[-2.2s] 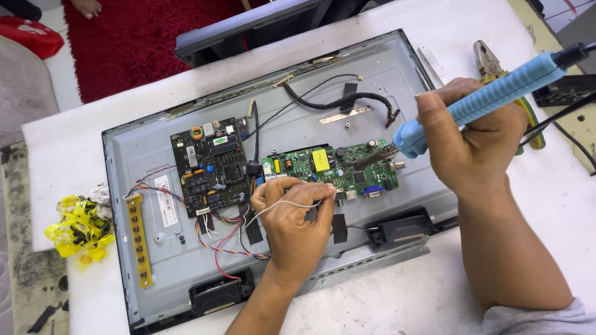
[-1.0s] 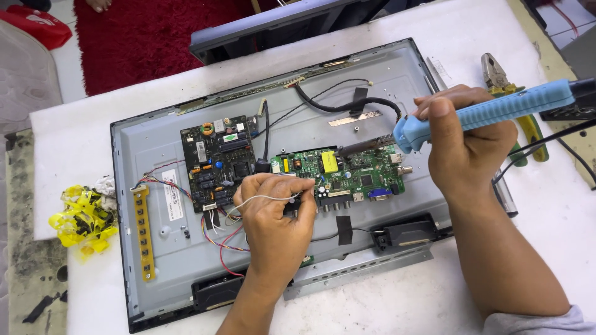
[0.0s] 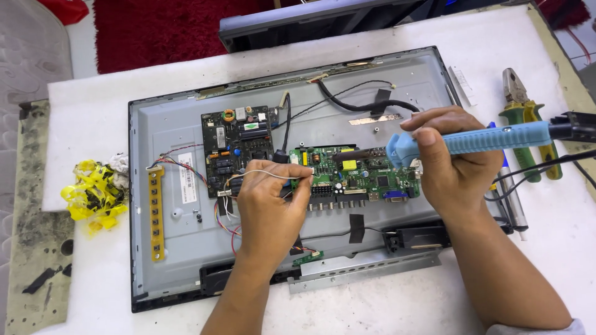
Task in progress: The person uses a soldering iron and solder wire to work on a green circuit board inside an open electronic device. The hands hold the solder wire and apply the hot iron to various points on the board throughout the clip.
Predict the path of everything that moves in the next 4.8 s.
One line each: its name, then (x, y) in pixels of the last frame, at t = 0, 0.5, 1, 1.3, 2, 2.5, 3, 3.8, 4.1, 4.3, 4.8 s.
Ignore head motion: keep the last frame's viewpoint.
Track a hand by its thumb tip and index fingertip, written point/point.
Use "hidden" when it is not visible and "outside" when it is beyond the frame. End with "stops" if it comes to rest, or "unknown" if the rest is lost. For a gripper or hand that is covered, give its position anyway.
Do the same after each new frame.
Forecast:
blue soldering iron: (458, 143) (451, 164) (412, 208) (394, 192) (390, 130) (388, 123) (385, 132) (376, 162) (369, 170) (369, 178) (374, 174)
right hand: (421, 129)/(420, 136) (415, 154)/(418, 153) (367, 192)/(382, 184) (348, 178)/(369, 180) (349, 115)/(372, 135) (349, 112)/(373, 133) (346, 117)/(369, 136) (332, 145)/(356, 156) (327, 146)/(353, 161) (325, 154)/(352, 172) (330, 151)/(355, 169)

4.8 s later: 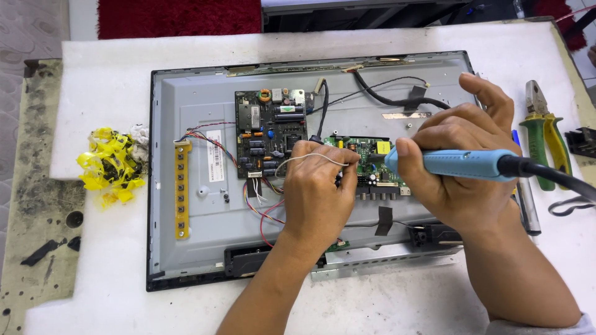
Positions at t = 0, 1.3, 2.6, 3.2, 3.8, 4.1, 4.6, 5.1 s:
blue soldering iron: (441, 163) (430, 163) (481, 167) (481, 169) (493, 172) (500, 175) (477, 181) (486, 179)
left hand: (353, 159)/(357, 160) (353, 162)/(359, 164) (350, 167)/(358, 164) (341, 166)/(350, 160) (349, 168)/(359, 165) stops
right hand: (397, 136)/(417, 156) (389, 134)/(411, 151) (437, 141)/(445, 160) (436, 145)/(442, 164) (452, 145)/(453, 163) (457, 149)/(460, 165) (433, 156)/(439, 168) (444, 153)/(447, 168)

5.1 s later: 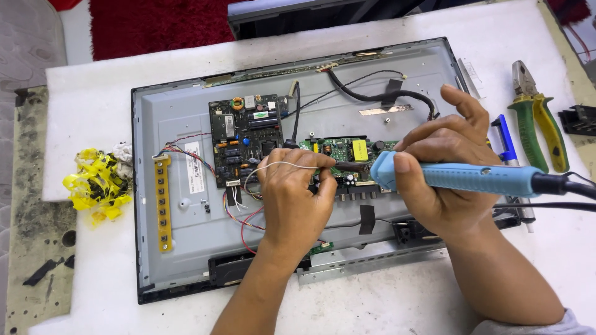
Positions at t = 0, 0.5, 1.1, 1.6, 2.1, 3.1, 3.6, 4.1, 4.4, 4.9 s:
blue soldering iron: (443, 176) (458, 168) (446, 166) (499, 141) (531, 127) (503, 135) (493, 141) (489, 144) (490, 144) (498, 142)
solder wire: (277, 163) (274, 164) (279, 166) (277, 160) (284, 136) (278, 148) (294, 154) (283, 152) (282, 152) (277, 149)
left hand: (323, 170)/(332, 167) (320, 168)/(331, 166) (323, 164)/(333, 162) (324, 159)/(331, 155) (328, 149)/(333, 148) (325, 151)/(330, 149) (330, 150)/(338, 148) (326, 153)/(332, 154) (332, 155)/(338, 154) (329, 159)/(334, 158)
right hand: (399, 153)/(407, 167) (413, 147)/(421, 160) (401, 144)/(410, 159) (454, 117)/(462, 135) (491, 103)/(486, 121) (458, 112)/(462, 133) (445, 117)/(454, 141) (444, 119)/(450, 142) (444, 121)/(452, 141) (451, 119)/(458, 142)

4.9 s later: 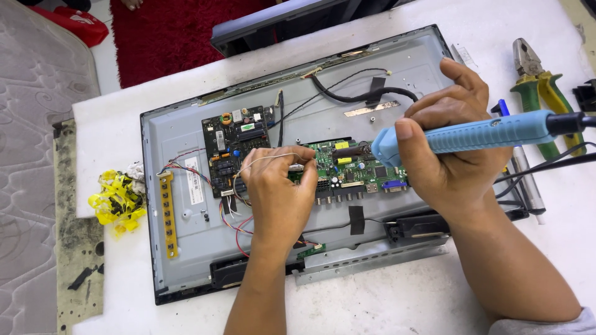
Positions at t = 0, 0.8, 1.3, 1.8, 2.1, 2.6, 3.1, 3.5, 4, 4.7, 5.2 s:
blue soldering iron: (449, 139) (446, 141) (436, 138) (422, 144) (408, 153) (409, 143) (424, 112) (431, 114) (422, 119) (437, 106) (431, 110)
solder wire: (258, 159) (260, 159) (260, 159) (257, 161) (243, 166) (239, 165) (246, 162) (250, 161) (251, 160) (263, 158) (264, 159)
left hand: (310, 164)/(313, 162) (313, 164)/(316, 164) (313, 165)/(315, 166) (301, 165)/(307, 164) (289, 165)/(296, 163) (289, 167)/(292, 168) (296, 166)/(298, 162) (298, 165)/(300, 164) (301, 166)/(304, 164) (310, 165)/(313, 162) (312, 165)/(315, 163)
right hand: (399, 121)/(414, 141) (395, 122)/(411, 142) (388, 123)/(403, 140) (376, 128)/(390, 147) (362, 138)/(380, 152) (364, 131)/(379, 144) (387, 100)/(388, 114) (394, 101)/(391, 119) (384, 107)/(385, 121) (400, 92)/(395, 112) (393, 98)/(392, 114)

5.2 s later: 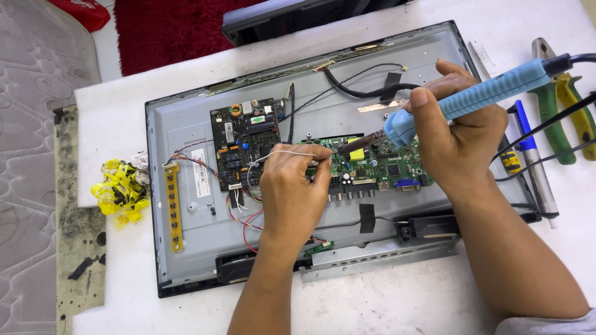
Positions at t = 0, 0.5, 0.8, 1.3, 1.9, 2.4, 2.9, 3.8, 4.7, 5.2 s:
blue soldering iron: (456, 106) (454, 105) (451, 108) (450, 107) (450, 120) (436, 147) (440, 146) (456, 123) (470, 83) (502, 84)
solder wire: (276, 152) (276, 152) (275, 153) (279, 152) (264, 155) (268, 154) (270, 153) (273, 153) (277, 155) (293, 158)
left hand: (324, 159)/(328, 158) (323, 158)/(329, 157) (328, 160)/(331, 158) (330, 160)/(333, 157) (311, 151)/(316, 152) (315, 151)/(320, 152) (318, 151)/(322, 152) (321, 153)/(326, 153) (329, 157)/(333, 156) (349, 165)/(352, 163)
right hand: (418, 92)/(414, 109) (415, 91)/(412, 107) (412, 94)/(407, 110) (413, 92)/(408, 109) (408, 103)/(416, 115) (390, 127)/(405, 145) (398, 125)/(410, 142) (412, 107)/(419, 124) (435, 68)/(422, 85) (467, 63)/(449, 83)

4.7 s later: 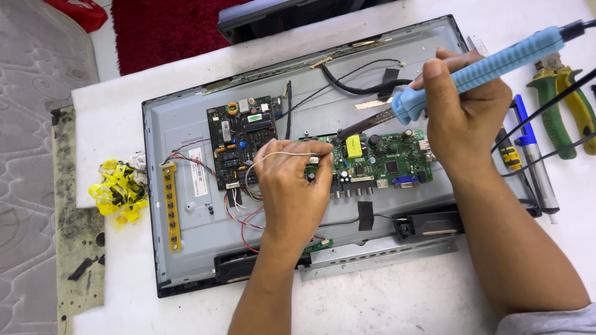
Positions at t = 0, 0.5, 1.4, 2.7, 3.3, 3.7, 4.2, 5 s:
blue soldering iron: (468, 78) (499, 79) (510, 78) (551, 66) (531, 100) (544, 98) (526, 98) (517, 97)
solder wire: (275, 154) (290, 157) (290, 158) (297, 164) (311, 165) (325, 166) (297, 187) (303, 191)
left hand: (327, 155)/(330, 154) (347, 163)/(350, 161) (343, 160)/(347, 161) (349, 164)/(353, 168) (364, 169)/(367, 171) (377, 167)/(379, 168) (347, 182)/(352, 185) (350, 181)/(354, 185)
right hand: (432, 63)/(419, 80) (464, 58)/(447, 79) (470, 57)/(456, 81) (509, 45)/(489, 80) (508, 81)/(479, 112) (545, 72)/(509, 98) (507, 74)/(490, 98) (502, 73)/(483, 100)

